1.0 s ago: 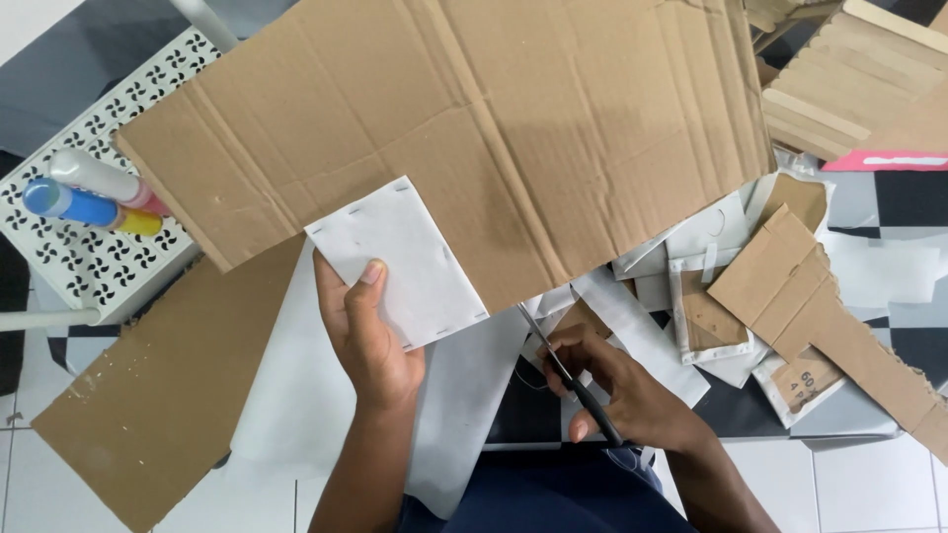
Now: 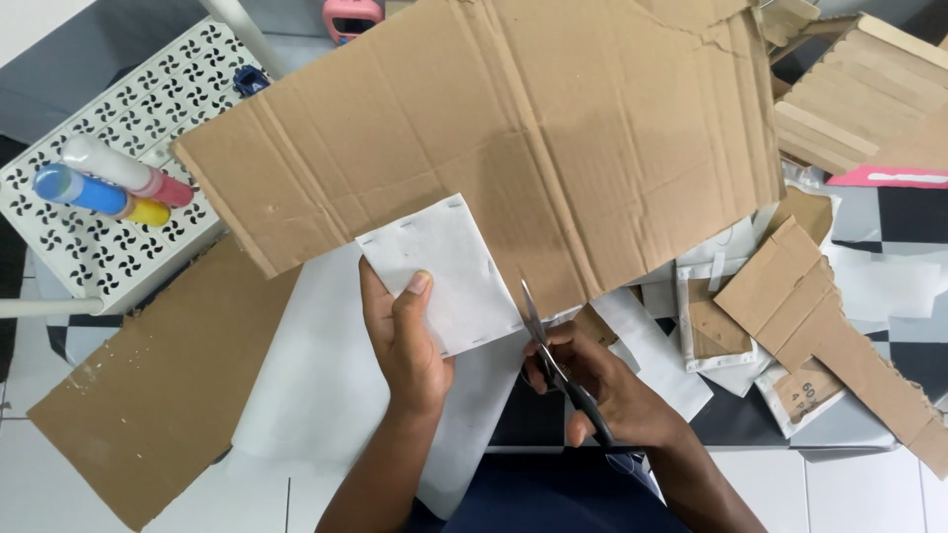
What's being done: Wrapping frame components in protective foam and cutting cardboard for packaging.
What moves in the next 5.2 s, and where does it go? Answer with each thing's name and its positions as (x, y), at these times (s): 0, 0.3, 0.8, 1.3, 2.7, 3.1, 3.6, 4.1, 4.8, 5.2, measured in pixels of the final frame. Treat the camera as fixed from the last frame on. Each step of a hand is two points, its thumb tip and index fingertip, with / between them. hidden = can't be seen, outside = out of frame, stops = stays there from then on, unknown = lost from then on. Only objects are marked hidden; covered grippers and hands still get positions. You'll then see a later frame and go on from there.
large notched cardboard sheet: (504, 155) (483, 155) (475, 155) (460, 156) (438, 148) (446, 174) (464, 176) (401, 185) (370, 176) (376, 184)
white foam-wrapped square: (443, 274) (442, 274) (439, 273) (434, 273) (433, 265) (488, 276) (569, 240) (684, 234) (691, 243) (691, 243)
black-handled scissors: (555, 367) (547, 363) (542, 362) (537, 360) (622, 342) (573, 286) (676, 272) (801, 278) (619, 315) (594, 323)
left hand: (421, 276)/(413, 235) (423, 278)/(412, 238) (419, 276)/(406, 238) (416, 276)/(404, 243) (415, 271)/(385, 229) (493, 284)/(395, 233) (465, 274)/(405, 238) (418, 287)/(395, 242) (396, 310)/(363, 257) (389, 309)/(362, 259)
right hand: (579, 434)/(528, 359) (564, 431)/(525, 351) (556, 432)/(520, 351) (544, 424)/(516, 349) (611, 438)/(588, 333) (527, 321)/(587, 264) (613, 280)/(660, 256) (726, 286)/(762, 275) (611, 355)/(641, 313) (604, 371)/(601, 321)

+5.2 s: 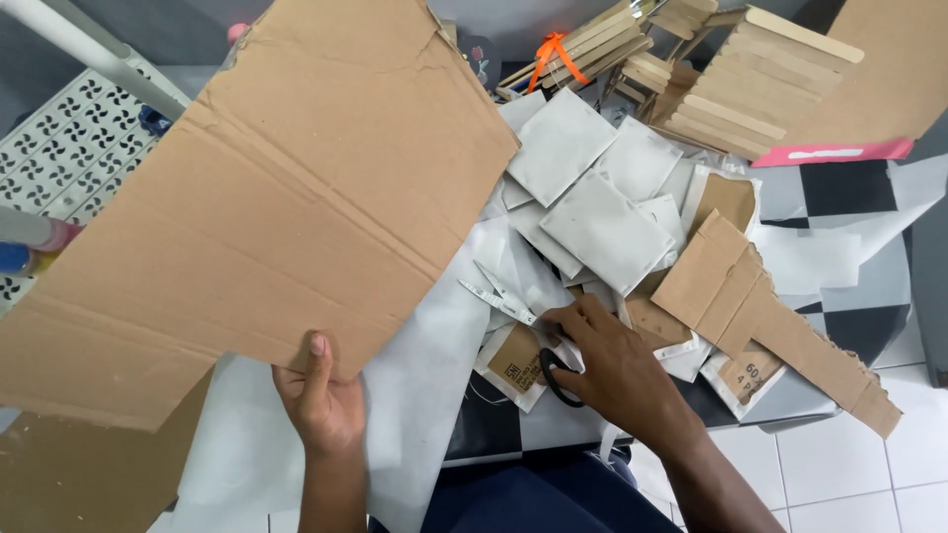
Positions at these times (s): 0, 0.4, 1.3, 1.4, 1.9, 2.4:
large notched cardboard sheet: (281, 215) (282, 223) (392, 240) (400, 247) (322, 251) (322, 251)
white foam-wrapped square: (607, 232) (599, 227) (748, 258) (796, 248) (576, 216) (560, 317)
paddle-shaped cardboard scrap: (760, 315) (760, 315) (758, 337) (762, 329) (587, 329) (370, 254)
left hand: (317, 338)/(288, 289) (315, 344)/(294, 293) (345, 334)/(354, 334) (336, 344)/(346, 395) (514, 350)/(516, 330) (309, 340)/(292, 290)
right hand: (552, 370)/(545, 321) (610, 274)/(654, 211) (750, 286)/(775, 308) (788, 280)/(801, 273) (621, 248)/(661, 271) (598, 336)/(589, 306)

